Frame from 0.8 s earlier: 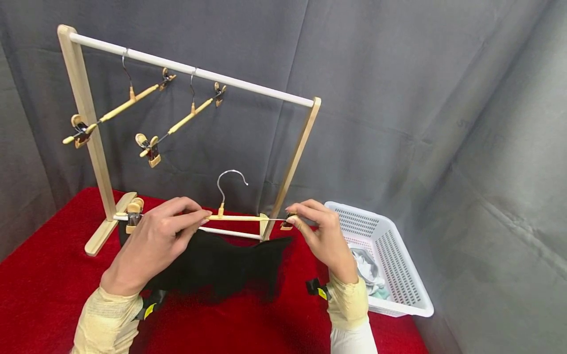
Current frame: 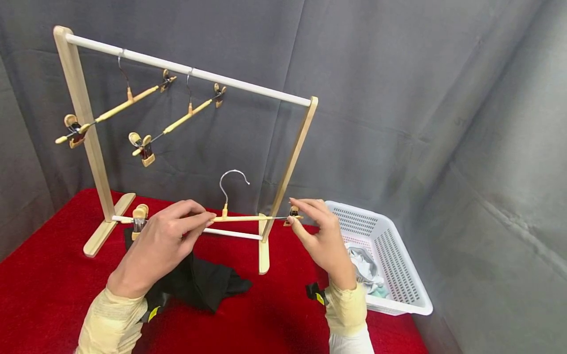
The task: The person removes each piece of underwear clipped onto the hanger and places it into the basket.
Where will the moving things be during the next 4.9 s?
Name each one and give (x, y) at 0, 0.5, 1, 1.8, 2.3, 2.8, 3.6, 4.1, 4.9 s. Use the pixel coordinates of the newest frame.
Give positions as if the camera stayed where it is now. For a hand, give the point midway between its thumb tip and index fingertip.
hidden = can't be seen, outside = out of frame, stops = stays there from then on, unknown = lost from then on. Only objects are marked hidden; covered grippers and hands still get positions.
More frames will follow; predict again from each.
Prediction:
wooden clip hanger: (224, 218) (234, 222) (239, 223) (243, 227) (248, 226) (251, 226) stops
black underwear: (197, 281) (204, 285) (208, 288) (210, 289) (209, 289) (196, 283) (196, 284) (197, 282) (204, 285)
left hand: (218, 223) (227, 227) (232, 227) (236, 231) (233, 226) (193, 214) (196, 221) stops
right hand: (289, 210) (285, 215) (260, 220) (246, 226) (251, 225) (255, 224) stops

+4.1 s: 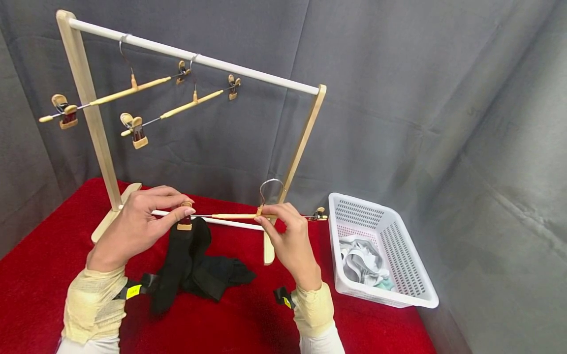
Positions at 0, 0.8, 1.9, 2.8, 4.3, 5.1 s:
wooden clip hanger: (257, 216) (256, 216) (256, 215) (250, 218) (220, 201) (218, 202)
black underwear: (195, 269) (202, 272) (202, 272) (202, 272) (202, 272) (178, 271)
left hand: (199, 210) (199, 209) (219, 210) (241, 224) (213, 209) (210, 208)
right hand: (261, 215) (260, 215) (259, 215) (254, 218) (202, 263) (192, 274)

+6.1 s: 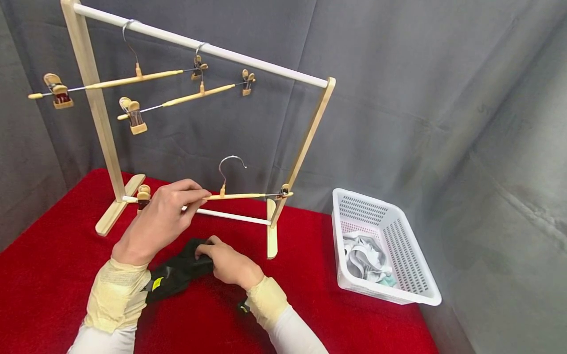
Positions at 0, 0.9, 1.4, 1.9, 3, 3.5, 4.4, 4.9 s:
black underwear: (190, 265) (213, 254) (244, 243) (271, 232) (367, 220) (379, 229) (380, 245) (376, 254)
right hand: (211, 259) (229, 244) (257, 229) (283, 221) (375, 218) (389, 225) (393, 238) (386, 245)

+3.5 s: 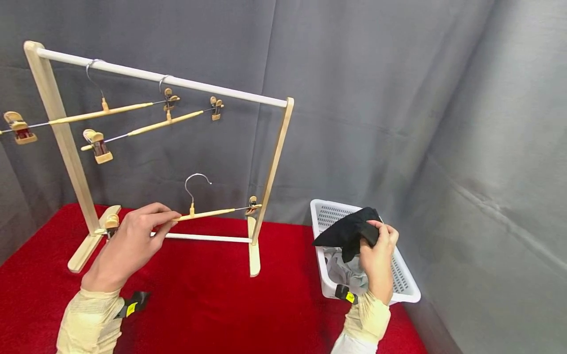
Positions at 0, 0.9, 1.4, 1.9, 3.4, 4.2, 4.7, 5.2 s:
wooden clip hanger: (192, 215) (191, 215) (191, 215) (190, 215) (188, 202) (192, 162) (199, 151) hidden
black underwear: (350, 231) (353, 247) (352, 256) (342, 260) (332, 256) stops
left hand: (187, 221) (186, 221) (186, 221) (185, 220) (182, 208) (185, 170) (193, 157) unknown
right hand: (363, 228) (369, 240) (364, 248) (348, 254) (331, 198) (292, 114) (285, 110) unknown

